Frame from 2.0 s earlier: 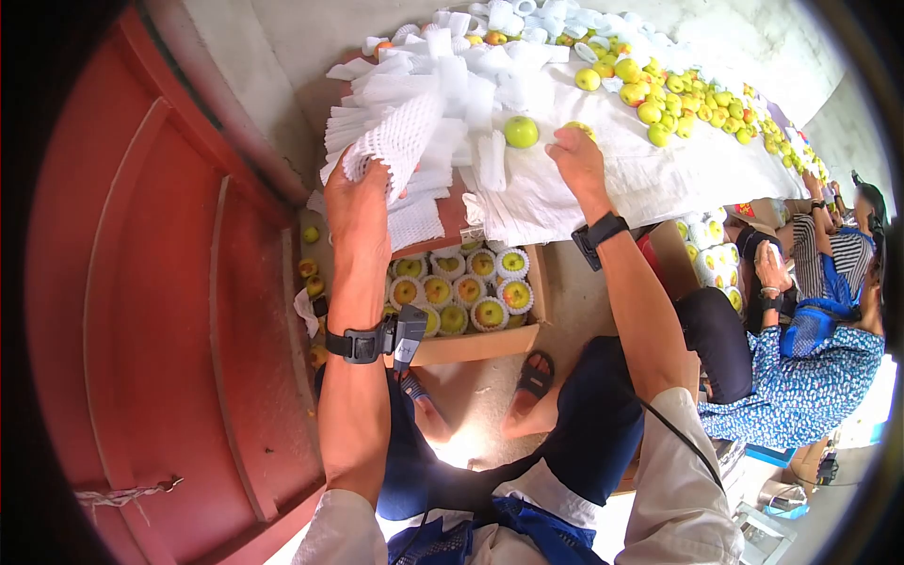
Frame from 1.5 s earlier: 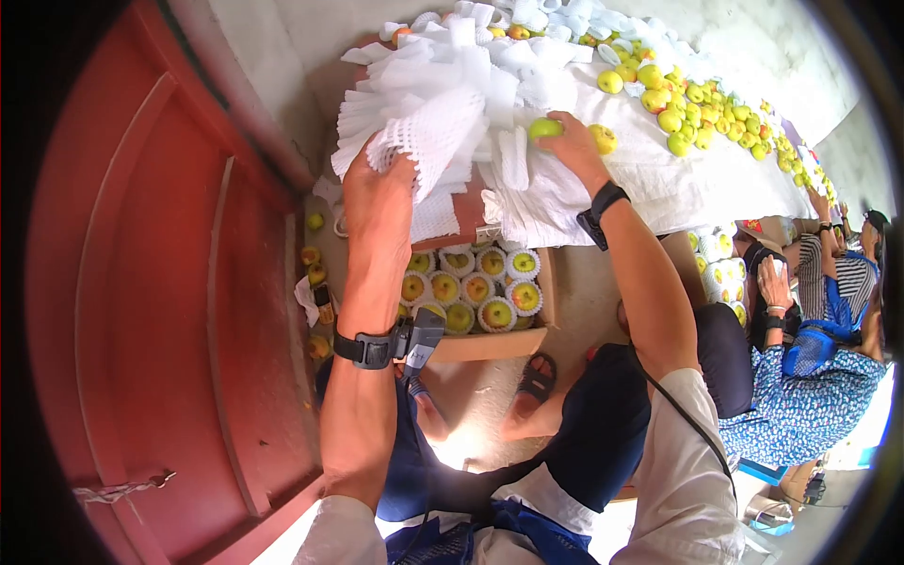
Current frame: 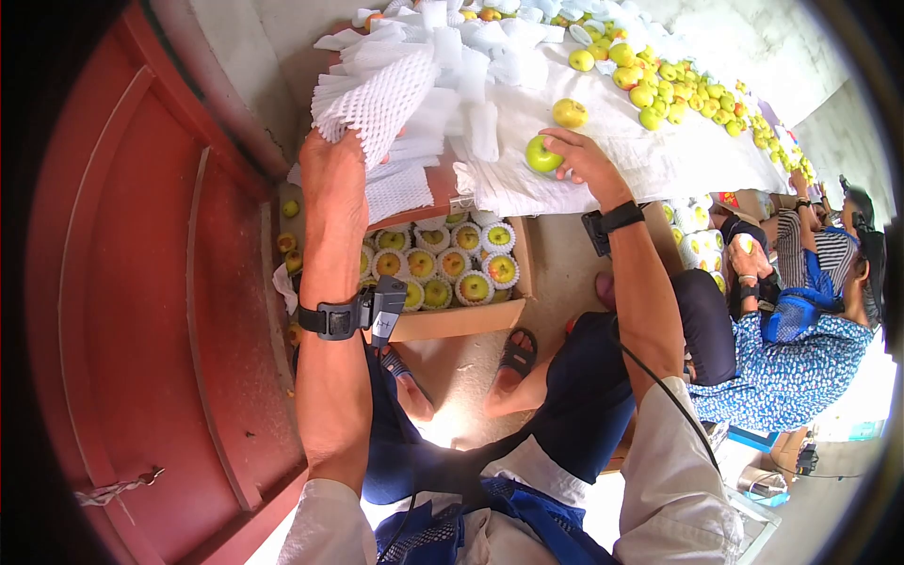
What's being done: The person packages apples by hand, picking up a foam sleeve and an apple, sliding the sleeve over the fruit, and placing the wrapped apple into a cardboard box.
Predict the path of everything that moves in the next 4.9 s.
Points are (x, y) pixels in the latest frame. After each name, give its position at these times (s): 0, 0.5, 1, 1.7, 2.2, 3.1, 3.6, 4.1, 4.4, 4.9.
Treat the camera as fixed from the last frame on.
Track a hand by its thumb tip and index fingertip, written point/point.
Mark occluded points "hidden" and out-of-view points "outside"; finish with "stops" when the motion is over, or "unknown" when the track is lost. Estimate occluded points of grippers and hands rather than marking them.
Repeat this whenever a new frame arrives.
white foam net sleeve: (377, 102) (386, 105) (384, 106) (403, 110) (431, 120) (452, 125) (467, 125) (485, 131) (521, 127) (527, 161)
green apple: (545, 154) (512, 165) stops
left hand: (372, 118)/(377, 98) (381, 121)/(387, 101) (380, 123)/(387, 103) (390, 122)/(396, 103) (428, 119)/(430, 104) (440, 138)/(437, 114) (433, 153)/(441, 126) (453, 154)/(456, 137) (468, 125)/(475, 129) (465, 134)/(478, 127)
right hand: (544, 140)/(542, 137) (513, 148)/(501, 144) (516, 155)/(500, 152) (526, 125)/(520, 125) (494, 120)/(494, 106) (483, 128)/(473, 112) (503, 120)/(498, 112) (528, 114)/(517, 106) (555, 110)/(540, 99) (541, 125)/(511, 120)

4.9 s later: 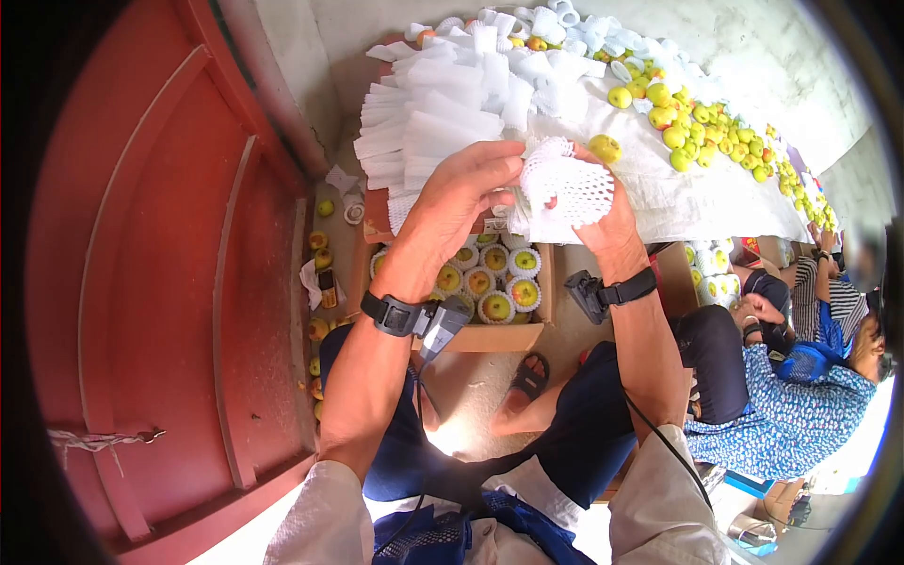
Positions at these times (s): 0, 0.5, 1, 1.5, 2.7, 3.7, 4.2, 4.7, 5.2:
white foam net sleeve: (564, 188) (568, 177) (566, 181) (565, 180) (549, 192) (538, 167) (530, 161) (535, 163) (541, 164)
green apple: (548, 199) (548, 199) (548, 199) (548, 199) (549, 200) (537, 171) (527, 159) (535, 161) (542, 163)
left hand: (512, 157)/(523, 153) (532, 158)/(538, 160) (546, 166)/(543, 170) (549, 160)/(552, 165) (523, 181)/(519, 176) (497, 148)/(499, 155) (479, 140)/(482, 146) (484, 143)/(486, 147) (486, 147)/(489, 154)
right hand: (579, 157)/(553, 150) (577, 156)/(560, 147) (581, 172)/(567, 168) (580, 172)/(571, 170) (574, 176)/(567, 180) (578, 137)/(570, 138) (565, 125)/(549, 129) (565, 130)/(549, 132) (574, 131)/(556, 134)

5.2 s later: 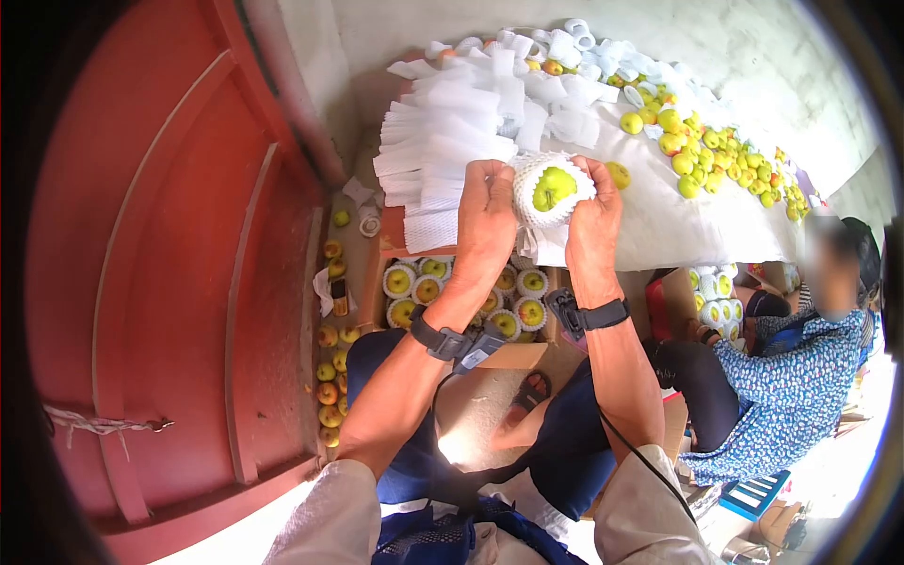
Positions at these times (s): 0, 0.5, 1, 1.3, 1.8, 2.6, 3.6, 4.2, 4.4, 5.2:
white foam net sleeve: (552, 191) (562, 198) (564, 203) (559, 189) (534, 175) (542, 186) (536, 187) (532, 186) (521, 191) (505, 194)
green apple: (554, 189) (565, 194) (565, 202) (555, 186) (540, 176) (535, 185) (527, 186) (530, 189) (525, 191) (513, 196)
left hand: (503, 173)/(506, 180) (519, 174)/(527, 190) (526, 189)/(546, 198) (520, 184)/(539, 183) (508, 174)/(521, 167) (526, 182)/(536, 183) (515, 181)/(492, 159) (531, 192)/(505, 173) (532, 197)/(499, 178) (504, 186)/(487, 178)
right hand: (583, 161)/(566, 163) (591, 163)/(577, 162) (594, 165)/(579, 165) (603, 165)/(588, 162) (596, 163)/(588, 160) (558, 185)/(570, 166) (551, 185)/(555, 169) (538, 192)/(561, 172) (523, 202)/(551, 180) (515, 206)/(538, 179)

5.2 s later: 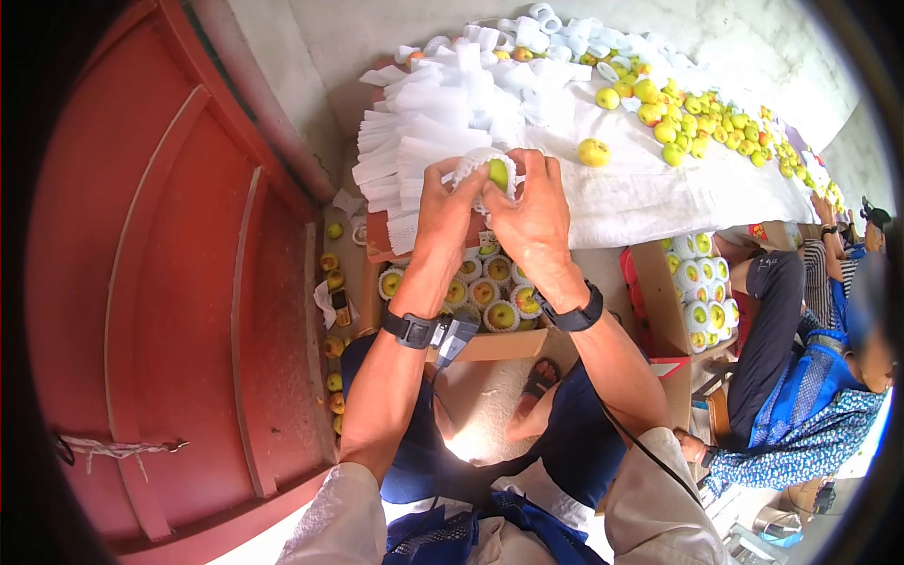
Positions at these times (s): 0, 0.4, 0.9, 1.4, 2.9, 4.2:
white foam net sleeve: (484, 175) (488, 176) (508, 195) (503, 191) (519, 213) (516, 199)
green apple: (492, 175) (489, 181) (513, 193) (510, 192) (522, 214) (519, 199)
left hand: (483, 167)/(467, 164) (486, 177)/(465, 157) (514, 205)/(496, 173) (510, 204)/(494, 164) (518, 238)/(501, 194) (518, 219)/(505, 184)
right hand: (495, 185)/(514, 157) (511, 171)/(510, 154) (532, 152)/(526, 168) (530, 163)/(531, 175) (526, 174)/(523, 170) (553, 177)/(536, 159)

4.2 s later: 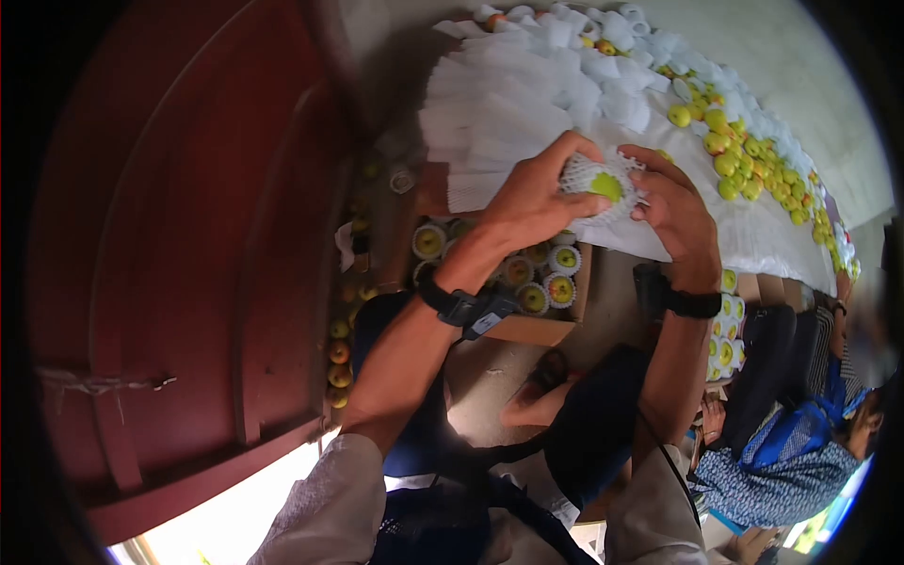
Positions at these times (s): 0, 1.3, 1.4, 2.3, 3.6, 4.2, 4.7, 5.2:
white foam net sleeve: (602, 186) (574, 148) (574, 147) (562, 142) (572, 147) (567, 144) (572, 151) (579, 155)
green apple: (605, 188) (572, 143) (571, 142) (561, 134) (574, 146) (569, 145) (573, 152) (583, 158)
left hand: (604, 209)/(598, 168) (557, 127)/(550, 125) (556, 127)/(553, 124) (543, 125)/(553, 128) (576, 138)/(567, 120) (568, 140)/(545, 119) (574, 146)/(548, 123) (583, 168)/(559, 129)
right hand: (642, 177)/(627, 152) (607, 172)/(606, 148) (610, 169)/(608, 143) (587, 169)/(601, 147) (610, 157)/(607, 135) (586, 174)/(609, 127) (574, 183)/(601, 132) (577, 185)/(599, 131)

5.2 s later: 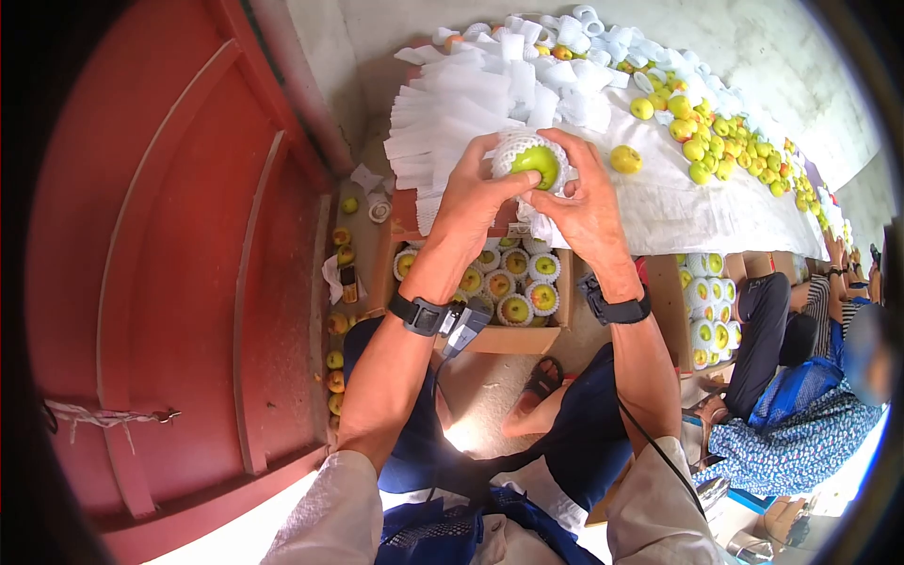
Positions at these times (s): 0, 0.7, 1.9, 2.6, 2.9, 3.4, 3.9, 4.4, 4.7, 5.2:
white foam net sleeve: (530, 164) (525, 164) (549, 157) (552, 154) (554, 160) (548, 161) (544, 184) (542, 179) (541, 196) (542, 200)
green apple: (534, 167) (529, 167) (559, 157) (562, 154) (561, 161) (552, 160) (546, 184) (542, 180) (540, 195) (543, 201)
left hand: (534, 176)/(511, 141) (533, 177)/(501, 143) (526, 162)/(527, 136) (536, 166)/(536, 142) (531, 168)/(533, 148) (537, 169)/(534, 154) (534, 198)/(538, 188) (536, 182)/(532, 177) (535, 192)/(531, 189) (547, 198)/(538, 191)
right hand: (531, 193)/(546, 137) (530, 191)/(545, 136) (557, 177)/(562, 137) (560, 166)/(565, 137) (564, 171)/(566, 143) (555, 179)/(565, 148) (554, 217)/(570, 165) (540, 225)/(572, 151) (531, 240)/(552, 157) (541, 235)/(545, 178)

